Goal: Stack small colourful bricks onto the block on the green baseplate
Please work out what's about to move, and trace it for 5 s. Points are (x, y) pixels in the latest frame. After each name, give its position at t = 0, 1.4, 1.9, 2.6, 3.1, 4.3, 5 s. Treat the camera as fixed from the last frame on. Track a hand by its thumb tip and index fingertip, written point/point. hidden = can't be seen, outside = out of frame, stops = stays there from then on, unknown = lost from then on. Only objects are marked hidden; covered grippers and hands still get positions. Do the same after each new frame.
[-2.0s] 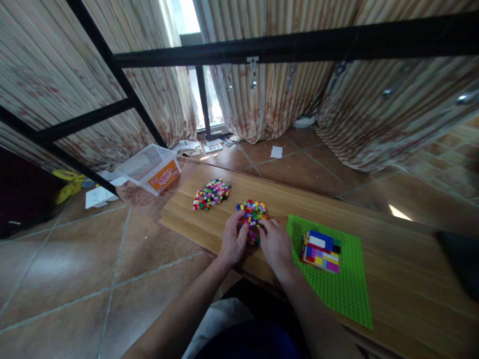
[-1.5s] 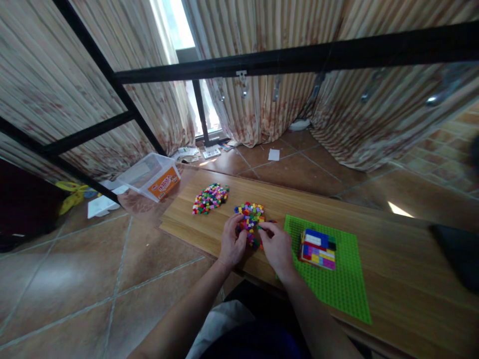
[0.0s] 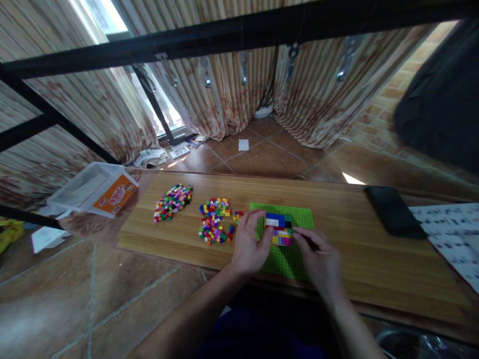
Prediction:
small green brick: hidden hidden hidden hidden hidden (255, 251) (290, 233)
left hand: (269, 229)/(269, 215) (284, 227)/(276, 210) (279, 224)/(273, 210) (220, 235)/(221, 227) (203, 245)/(207, 226) (256, 253)/(259, 250) (271, 233)/(270, 219)
right hand: (296, 235)/(292, 232) (292, 227)/(292, 225) (295, 228)/(292, 228) (301, 231)/(302, 228) (231, 247)/(226, 241) (260, 252)/(259, 252) (294, 237)/(294, 234)

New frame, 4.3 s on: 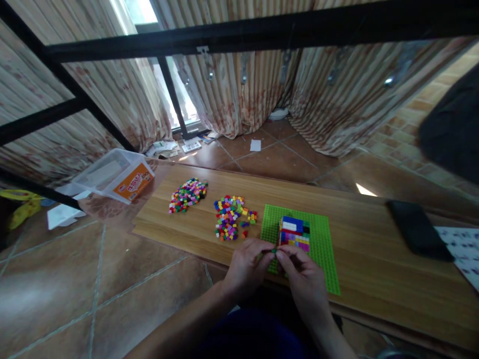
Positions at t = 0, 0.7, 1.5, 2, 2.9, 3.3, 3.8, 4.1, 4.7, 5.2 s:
small green brick: (274, 251) (309, 238) (310, 236) (308, 237) stops
small lime brick: hidden hidden hidden hidden hidden hidden (251, 219) (241, 221) (277, 258) (317, 250)
left hand: (273, 254)/(277, 251) (289, 236)/(289, 221) (302, 234)/(288, 212) (302, 234)/(289, 213) (238, 231)/(235, 219) (221, 240)/(220, 224) (220, 238)/(221, 222) (219, 233)/(219, 219) (242, 204)/(237, 207) (240, 203)/(234, 206)
right hand: (278, 253)/(276, 253) (313, 242)/(311, 239) (313, 237)/(311, 236) (310, 236)/(309, 233) (321, 247)/(316, 248) (251, 250)/(247, 244) (251, 221)/(250, 217) (245, 227)/(242, 221) (279, 264)/(277, 258) (318, 256)/(317, 250)

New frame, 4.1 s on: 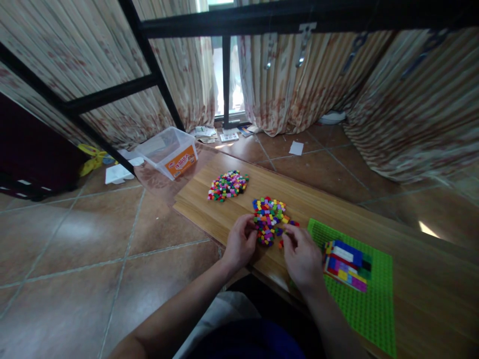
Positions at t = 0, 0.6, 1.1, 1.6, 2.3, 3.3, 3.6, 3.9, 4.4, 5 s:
small lime brick: (282, 227) (324, 284) (377, 293) (368, 272) (355, 266) hidden hidden hidden hidden hidden
left hand: (254, 232)/(257, 218) (284, 209)/(276, 210) (282, 208)/(273, 209) (309, 231)/(303, 234) (334, 257)/(329, 255) (315, 251)/(323, 250) (296, 248)/(308, 246) (292, 248)/(302, 244) (290, 247)/(293, 250) (275, 246)/(281, 236)
right hand: (286, 235)/(282, 228) (327, 292)/(323, 283) (379, 300)/(376, 291) (370, 281)/(367, 269) (361, 272)/(355, 264) (342, 265)/(339, 262) (349, 270)/(345, 264) (335, 267)/(330, 261) (317, 234)/(314, 246) (290, 228)/(291, 232)

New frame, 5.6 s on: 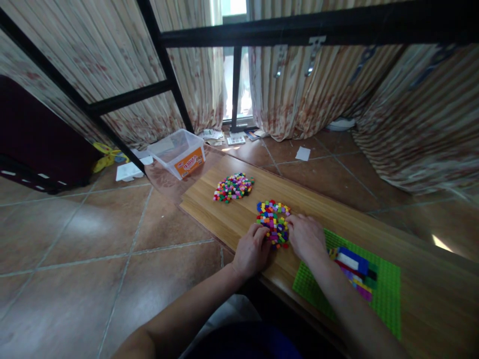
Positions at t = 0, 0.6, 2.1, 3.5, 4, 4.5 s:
small orange brick: hidden (302, 256) (358, 314) (295, 262) (288, 243) hidden
small yellow brick: hidden (301, 260) (359, 315) (281, 259) (269, 251) (286, 271)
left hand: (269, 242)/(272, 233) (304, 253)/(297, 263) (367, 318)/(344, 321) (283, 258)/(278, 266) (275, 253)/(270, 260) (292, 267)/(286, 281)
right hand: (289, 224)/(286, 222) (306, 257)/(296, 249) (353, 320)/(348, 311) (299, 266)/(293, 262) (293, 246)/(289, 244) (286, 276)/(282, 268)

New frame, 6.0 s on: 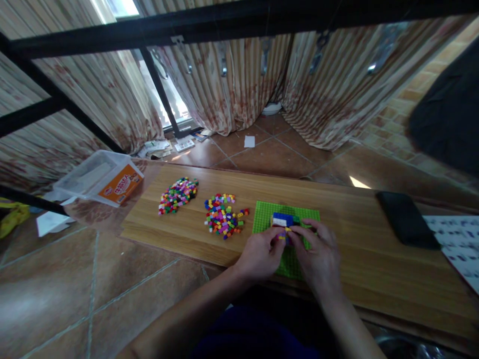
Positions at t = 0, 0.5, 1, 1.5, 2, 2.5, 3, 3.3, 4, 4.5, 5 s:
small yellow brick: hidden hidden hidden hidden hidden hidden hidden hidden (250, 241) (282, 251) (290, 233)
left hand: (286, 240)/(291, 235) (288, 243)/(290, 233) (288, 246)/(289, 231) (287, 249)/(288, 231) (272, 247)/(274, 232) (226, 244)/(229, 240) (222, 244)/(227, 239) (222, 243)/(226, 239) (252, 248)/(252, 243) (279, 253)/(284, 253) (286, 234)/(289, 233)
right hand: (292, 233)/(289, 229) (295, 230)/(300, 221) (292, 226)/(297, 218) (290, 225)/(297, 219) (315, 231)/(316, 226) (307, 268)/(306, 261) (246, 232)/(240, 227) (242, 217)/(234, 216) (255, 245)/(248, 240) (285, 255)/(282, 249) (309, 249)/(302, 244)

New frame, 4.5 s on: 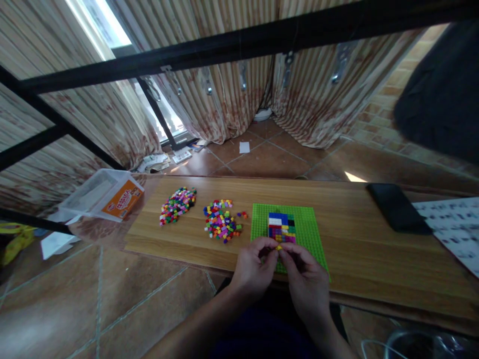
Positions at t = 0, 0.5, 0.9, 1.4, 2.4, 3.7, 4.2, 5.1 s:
small yellow brick: (279, 248) (286, 231) (287, 229) (286, 229) hidden (285, 233) stops
small lime brick: hidden hidden hidden hidden hidden hidden (240, 228) (269, 256)
left hand: (277, 251)/(282, 250) (283, 232)/(286, 231) (282, 233)/(284, 233) (281, 232)/(281, 234) (280, 227)/(278, 224) (210, 254)/(212, 242) (208, 254)/(211, 242) (272, 260)/(270, 254)
right hand: (282, 252)/(280, 247) (304, 244)/(298, 240) (304, 237)/(298, 233) (292, 227)/(293, 227) (288, 226)/(294, 223) (246, 241)/(243, 238) (240, 228)/(236, 229) (270, 260)/(267, 255)

